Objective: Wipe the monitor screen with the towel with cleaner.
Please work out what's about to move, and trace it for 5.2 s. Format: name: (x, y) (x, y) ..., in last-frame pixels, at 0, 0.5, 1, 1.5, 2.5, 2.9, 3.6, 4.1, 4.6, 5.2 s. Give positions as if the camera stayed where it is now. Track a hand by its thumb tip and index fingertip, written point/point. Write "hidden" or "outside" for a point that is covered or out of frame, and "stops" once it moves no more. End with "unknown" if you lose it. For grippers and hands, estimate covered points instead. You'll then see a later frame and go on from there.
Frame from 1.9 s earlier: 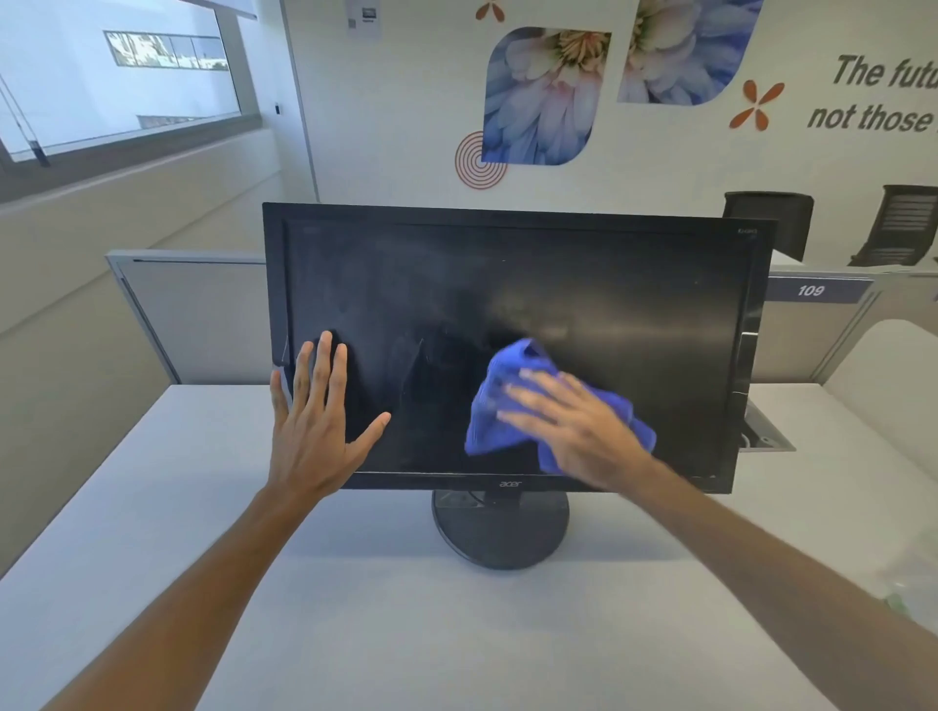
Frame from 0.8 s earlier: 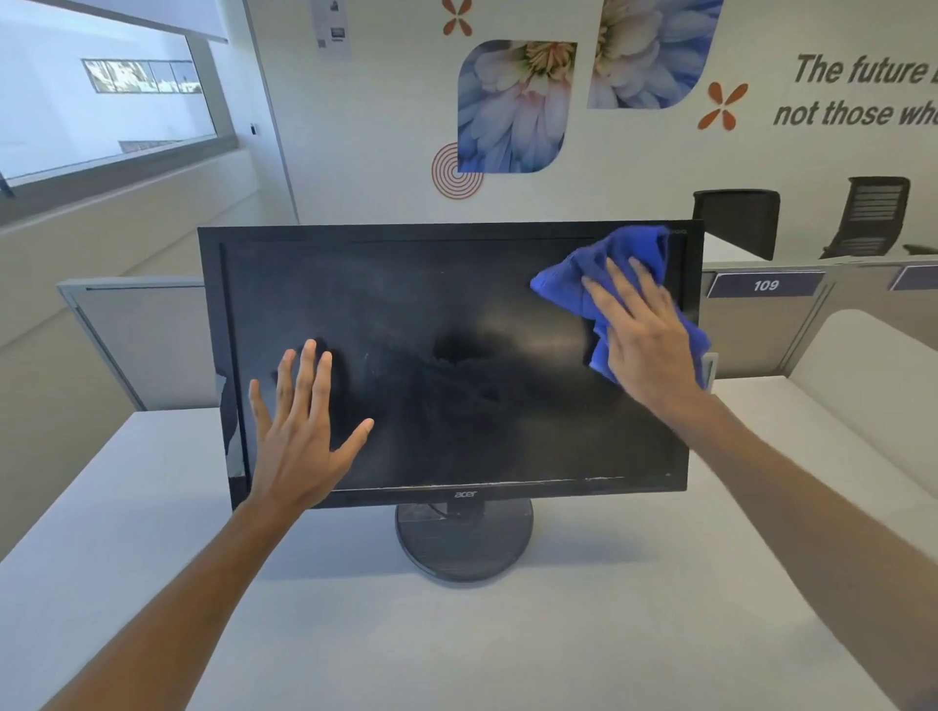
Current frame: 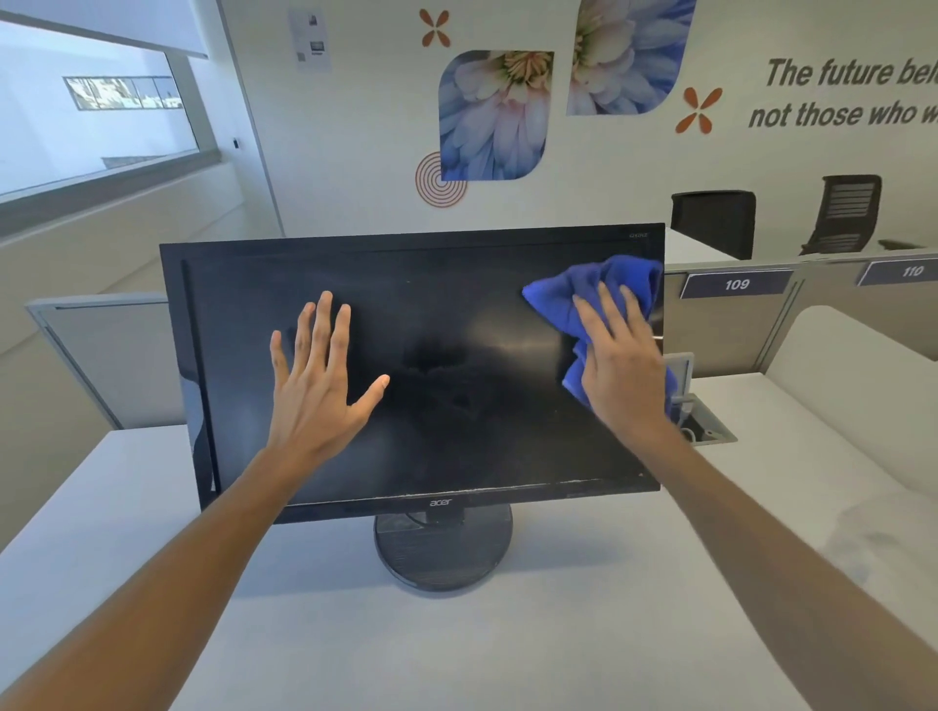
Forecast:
blue microfiber towel: (604, 315) (569, 317) (608, 292) (660, 380) (637, 547) (580, 555) (483, 563) (414, 569) (342, 575) (269, 585)
left hand: (383, 377)/(342, 309) (347, 399)/(303, 332) (304, 419)/(254, 356) (287, 434)/(235, 364) (249, 504)/(230, 430) (248, 514)/(234, 433) (244, 519)/(226, 435) (232, 527)/(218, 440) (215, 553)/(205, 463) (202, 551)/(191, 464)
right hand: (594, 356)/(586, 311) (570, 340)/(557, 299) (621, 305)/(615, 261) (656, 401)/(651, 369) (639, 514)/(644, 474) (574, 507)/(588, 472) (477, 514)/(484, 482) (408, 518)/(416, 486) (328, 526)/(336, 492) (231, 532)/(247, 498)

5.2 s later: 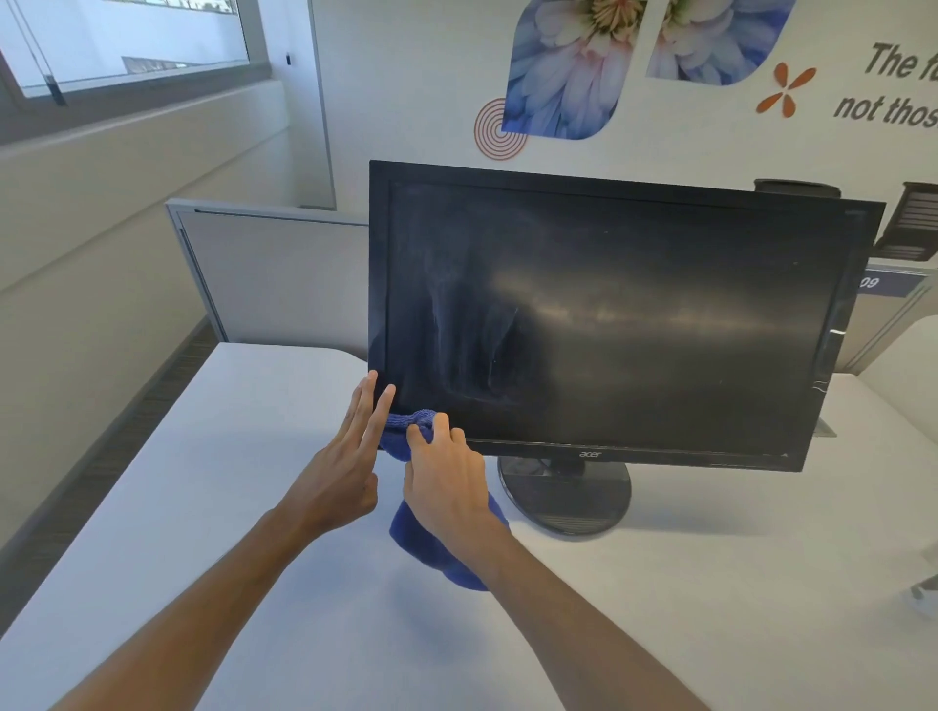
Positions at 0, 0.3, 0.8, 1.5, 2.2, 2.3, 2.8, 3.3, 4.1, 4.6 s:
blue microfiber towel: (432, 506) (435, 492) (416, 512) (464, 472) (418, 492) (417, 500) (459, 508) (559, 518) (670, 530) (662, 530)
left hand: (372, 466)/(379, 383) (357, 462)/(369, 374) (367, 459)/(367, 391) (349, 468)/(365, 378) (359, 462)/(362, 383) (360, 460)/(362, 388) (375, 472)/(381, 383) (374, 488)/(378, 392) (387, 486)/(385, 391) (390, 485)/(388, 391)
right hand: (399, 453)/(407, 424) (436, 424)/(419, 408) (381, 473)/(393, 428) (450, 409)/(436, 386) (387, 458)/(392, 423) (380, 462)/(390, 425) (418, 462)/(426, 423) (526, 455)/(522, 422) (660, 460)/(658, 446) (645, 458)/(641, 430)

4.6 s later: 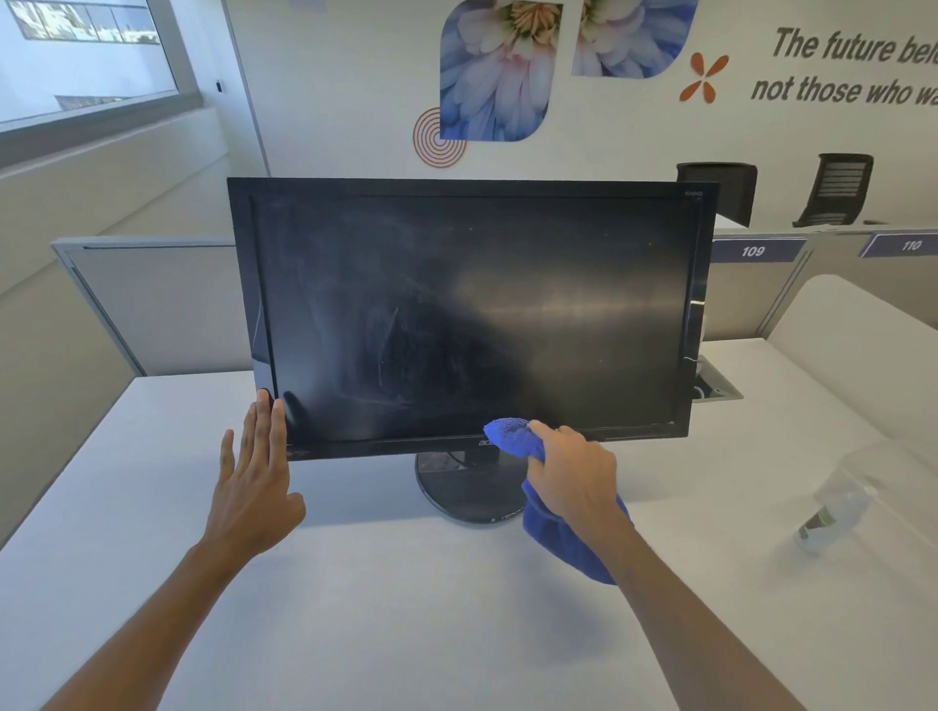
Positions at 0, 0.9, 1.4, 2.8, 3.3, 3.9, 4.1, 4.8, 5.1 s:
blue microfiber towel: (557, 506) (696, 497) (674, 520) (689, 494) (698, 499) (697, 497) (672, 525) (674, 507) (622, 509)
right hand: (536, 440)/(535, 414) (672, 444)/(679, 412) (658, 462)/(672, 440) (664, 440)/(660, 449) (677, 447)/(682, 418) (667, 443)/(665, 452) (642, 471)/(628, 441) (656, 447)/(657, 437) (599, 448)/(601, 444)

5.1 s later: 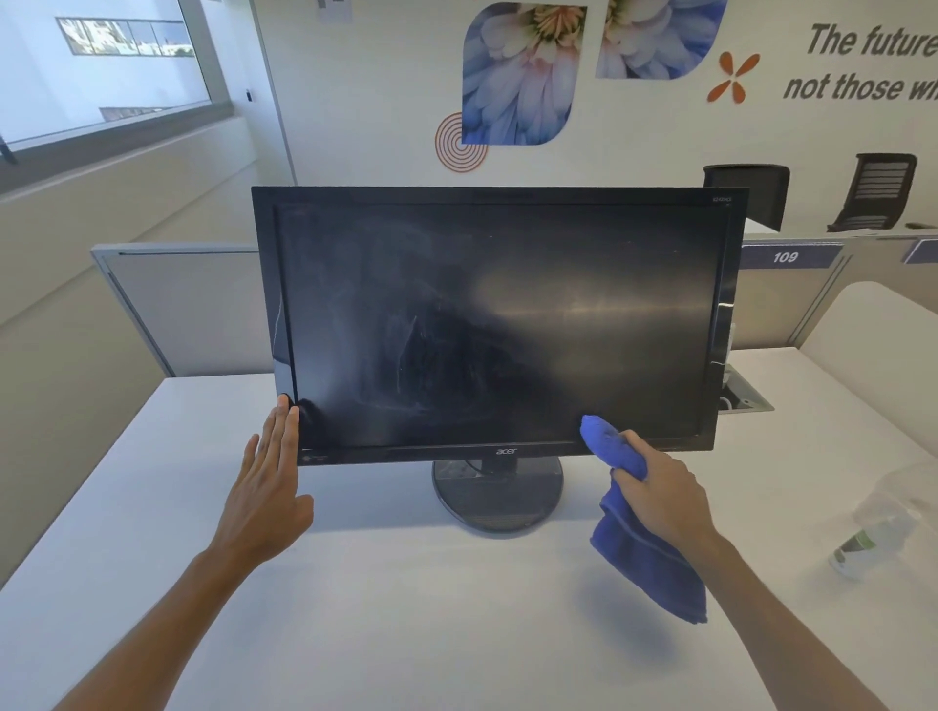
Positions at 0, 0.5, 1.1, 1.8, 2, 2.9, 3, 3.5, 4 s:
blue microfiber towel: (642, 525) (458, 520) (341, 535) (359, 518) (346, 506) (350, 512) (350, 514) (353, 526) (358, 508)
left hand: (299, 498)/(293, 410) (290, 501)/(287, 410) (285, 493)/(280, 407) (284, 501)/(271, 407) stops
right hand: (618, 461)/(620, 457) (428, 464)/(431, 456) (302, 489)/(300, 451) (330, 469)/(337, 437) (311, 472)/(309, 433) (300, 480)/(303, 456) (300, 480)/(305, 454) (299, 483)/(304, 460) (308, 476)/(322, 468)

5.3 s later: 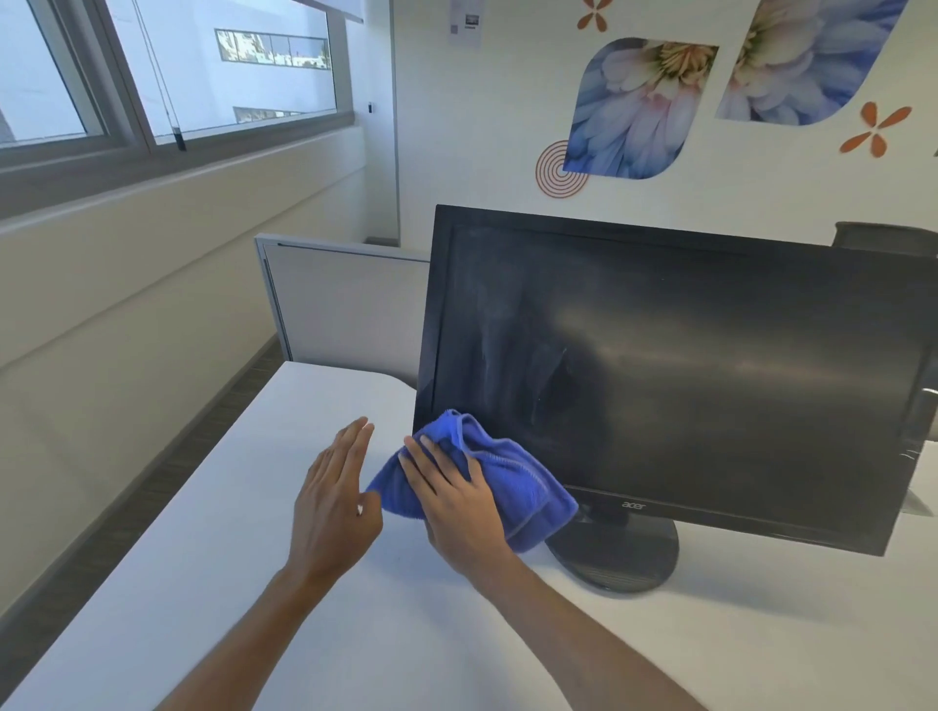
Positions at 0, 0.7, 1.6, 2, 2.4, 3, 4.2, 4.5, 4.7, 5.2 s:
blue microfiber towel: (476, 478) (606, 526) (843, 573) (872, 520) (902, 376) (805, 324) (518, 367) (512, 460) (516, 469) (540, 406)
left hand: (371, 493)/(371, 430) (426, 494)/(420, 413) (437, 509)/(426, 422) (441, 508)/(426, 422) (444, 507)/(422, 421) (452, 505)/(422, 416) (420, 500)/(414, 409) (452, 475)/(407, 418) (428, 469)/(424, 420) (410, 490)/(423, 408)
right hand: (433, 517)/(416, 458) (582, 548)/(560, 492) (848, 560)/(896, 526) (860, 481)/(917, 451) (926, 318)/outside (735, 288)/(776, 236) (464, 390)/(447, 338) (457, 493)/(436, 444) (454, 505)/(436, 457) (527, 384)/(520, 336)

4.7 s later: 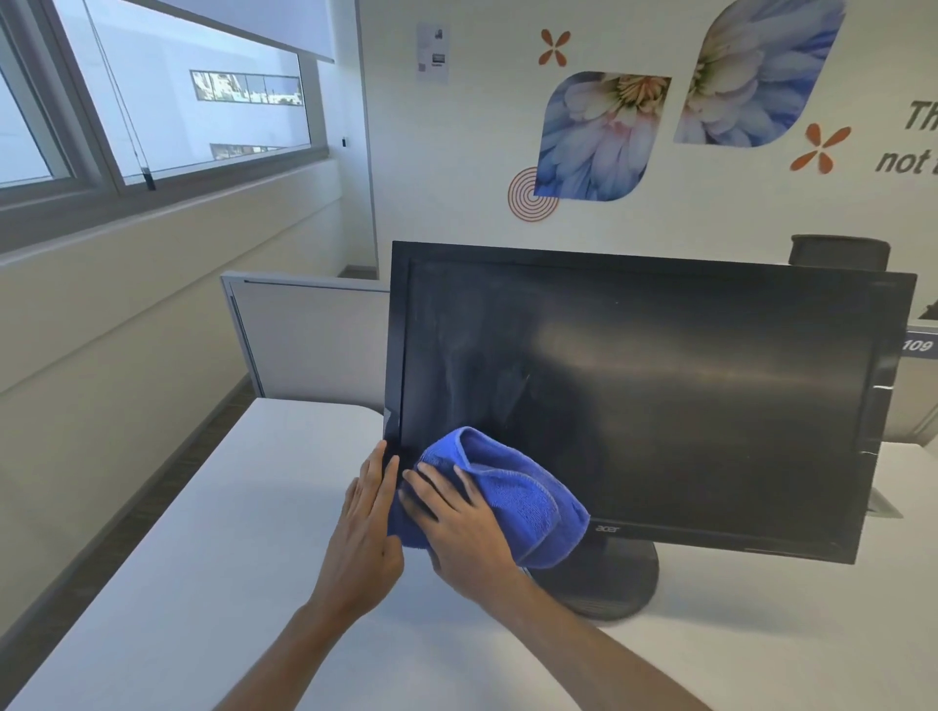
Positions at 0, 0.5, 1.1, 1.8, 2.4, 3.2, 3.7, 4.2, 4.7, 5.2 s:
blue microfiber towel: (491, 498) (507, 434) (564, 348) (569, 354) (498, 500) (658, 541) (780, 562) (840, 632) outside outside
left hand: (396, 506)/(392, 455) (381, 528)/(390, 442) (382, 533)/(392, 447) (392, 525)/(388, 439) (396, 511)/(389, 433) (405, 519)/(391, 437) (404, 526)/(393, 440) (473, 550)/(449, 482) outside/(724, 657) outside
right hand: (429, 540)/(408, 491) (493, 412)/(483, 365) (516, 370)/(516, 313) (560, 381)/(530, 328) (462, 541)/(432, 495) (641, 568)/(615, 505) (773, 591)/(761, 529) (831, 618)/(819, 560) outside/(916, 699) outside

